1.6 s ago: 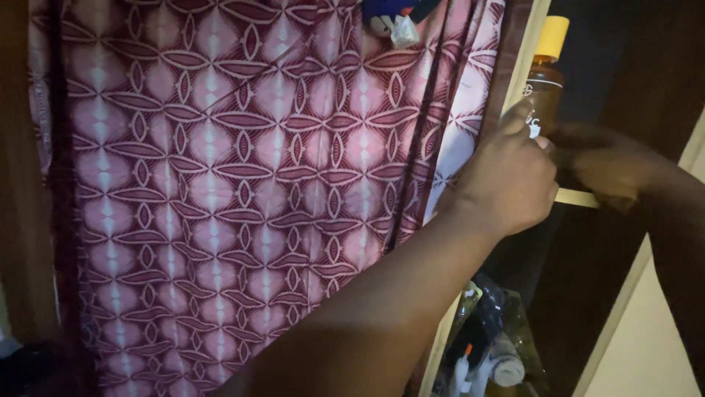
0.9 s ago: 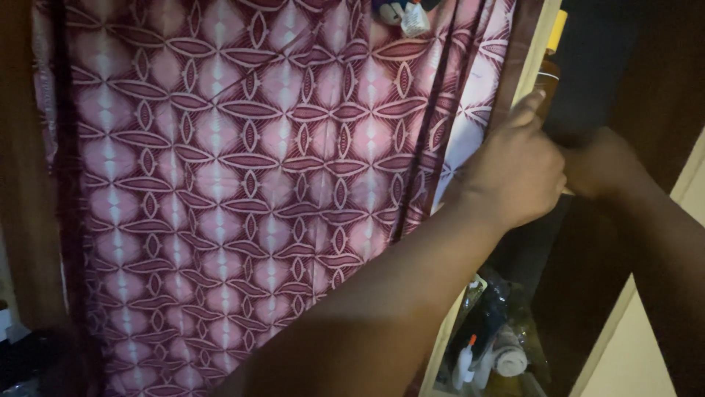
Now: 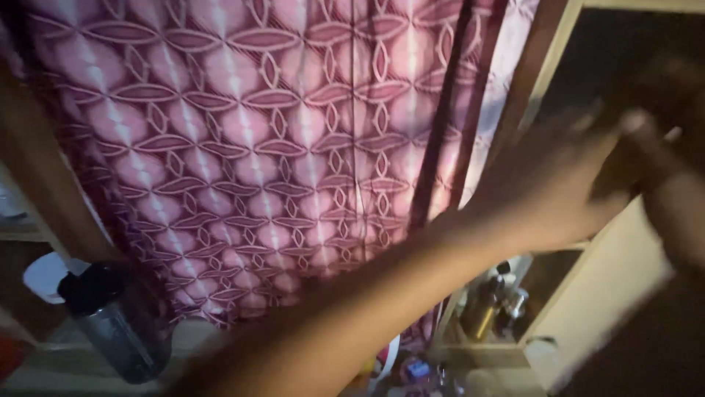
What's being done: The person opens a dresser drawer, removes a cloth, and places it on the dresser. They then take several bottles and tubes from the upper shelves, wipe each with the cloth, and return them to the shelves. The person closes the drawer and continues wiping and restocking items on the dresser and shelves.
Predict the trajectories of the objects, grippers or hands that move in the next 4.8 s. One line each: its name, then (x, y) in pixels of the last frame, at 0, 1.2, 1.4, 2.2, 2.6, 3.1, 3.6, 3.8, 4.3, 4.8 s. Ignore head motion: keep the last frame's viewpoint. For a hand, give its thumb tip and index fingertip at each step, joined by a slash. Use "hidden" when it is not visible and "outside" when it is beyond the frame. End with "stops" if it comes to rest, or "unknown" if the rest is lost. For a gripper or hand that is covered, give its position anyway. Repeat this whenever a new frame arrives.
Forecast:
yellow and orange squeeze tube: hidden (330, 365) (336, 363) (344, 344) (378, 361) (384, 373) (341, 362) (321, 320) (329, 348) (310, 329)
grey wiping cloth: hidden outside outside outside (397, 391) outside outside outside outside outside
left hand: (620, 191)/(622, 116) (349, 379)/(313, 330) (342, 378)/(311, 330) (330, 332)/(344, 318) (351, 344)/(372, 354) (359, 354)/(365, 354) (359, 362)/(360, 363) (337, 302)/(346, 318) (316, 276)/(353, 302) (320, 309)/(342, 296)
right hand: (625, 125)/(604, 113) outside/(392, 393) outside outside/(380, 387) (356, 387)/(397, 372) (393, 388)/(409, 361) (390, 387)/(408, 367) outside/(371, 380) outside outside

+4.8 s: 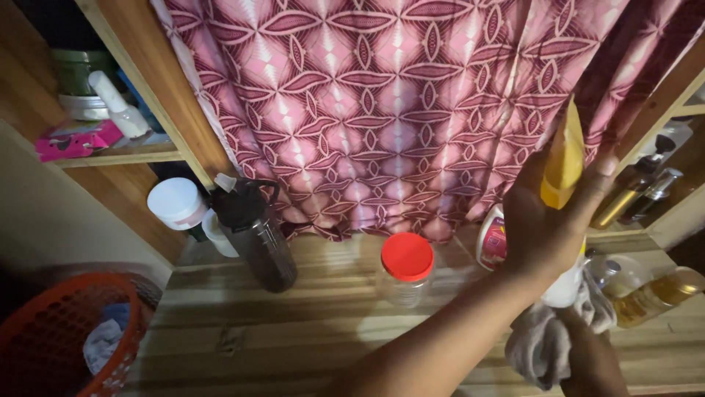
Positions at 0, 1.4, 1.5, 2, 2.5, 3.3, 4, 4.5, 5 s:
yellow and orange squeeze tube: (562, 201) outside outside hidden hidden outside outside outside outside
left hand: (612, 168)/(594, 162) outside outside outside outside outside outside outside outside
right hand: (553, 302)/(555, 279) outside outside unknown

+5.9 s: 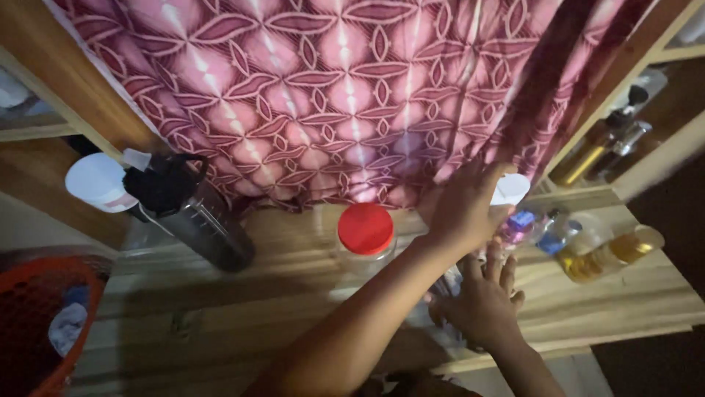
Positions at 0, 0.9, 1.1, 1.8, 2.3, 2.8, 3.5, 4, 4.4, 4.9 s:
grey wiping cloth: (449, 292) (549, 292) (579, 271) (566, 231) (584, 249) (617, 263) (541, 300) (511, 309) (482, 287) (480, 310)
white lotion bottle with pink label: (498, 207) (486, 241) (491, 240) (510, 263) (507, 274) (524, 301) (501, 248) (455, 216) (460, 251) (471, 251)
left hand: (510, 210)/(510, 170) (514, 238)/(501, 193) (507, 242)/(509, 201) (558, 215)/(555, 206) (579, 208)/(568, 199) (617, 241)/(561, 205) (540, 164)/(533, 144) (506, 161)/(483, 131) (511, 226)/(487, 173) (523, 240)/(502, 180)
right hand: (434, 306)/(476, 245) (546, 283)/(556, 259) (561, 283)/(571, 260) (577, 260)/(595, 238) (596, 237)/(586, 229) (617, 245)/(608, 227) (530, 272)/(530, 248) (495, 282)/(503, 263) (470, 288)/(489, 248) (460, 302)/(491, 247)

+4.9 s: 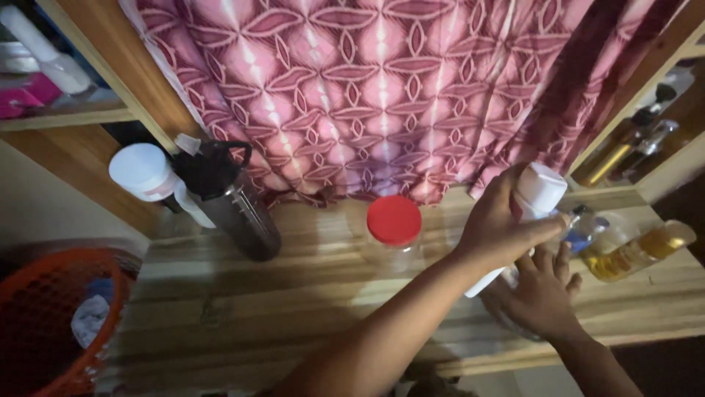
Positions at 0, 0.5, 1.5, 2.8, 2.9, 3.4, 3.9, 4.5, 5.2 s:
grey wiping cloth: (509, 300) (534, 293) hidden hidden hidden hidden hidden hidden hidden
white lotion bottle with pink label: (515, 229) (604, 148) hidden hidden hidden hidden hidden hidden hidden
left hand: (560, 225)/(536, 169) (703, 117)/(636, 90) unknown
right hand: (487, 294)/(517, 240) (552, 225)/(572, 183) unknown

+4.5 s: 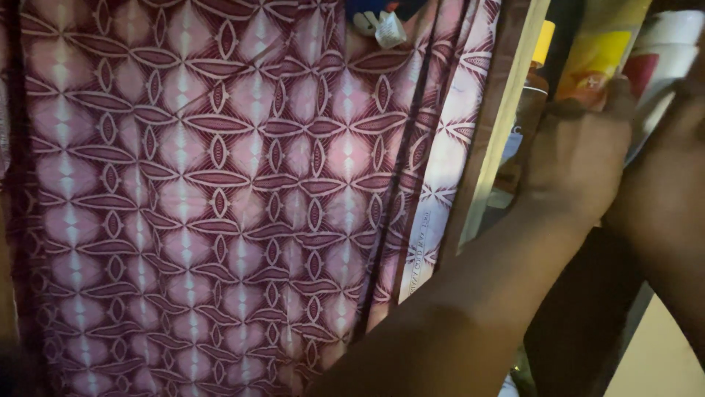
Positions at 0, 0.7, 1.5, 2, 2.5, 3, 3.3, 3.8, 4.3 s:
yellow and orange squeeze tube: (589, 77) (588, 71) (586, 70) (576, 66) (578, 66) (575, 75) (571, 78) (574, 66) (574, 66)
white lotion bottle with pink label: (654, 86) (653, 81) (648, 81) (643, 88) (643, 81) (687, 89) (675, 91) (657, 85) (637, 92)
left hand: (602, 123)/(613, 81) (596, 125)/(587, 68) (595, 126)/(581, 87) (593, 132)/(581, 85) (597, 128)/(590, 68) (583, 177)/(581, 162) (571, 176)/(562, 168) (621, 125)/(627, 106) (610, 118)/(613, 94)
right hand: (596, 143)/(674, 97) (596, 146)/(666, 117) (593, 152)/(647, 131) (598, 152)/(644, 137) (603, 149)/(641, 140) (628, 158)/(650, 158) (636, 141)/(665, 151) (610, 134)/(639, 152) (596, 156)/(625, 165)

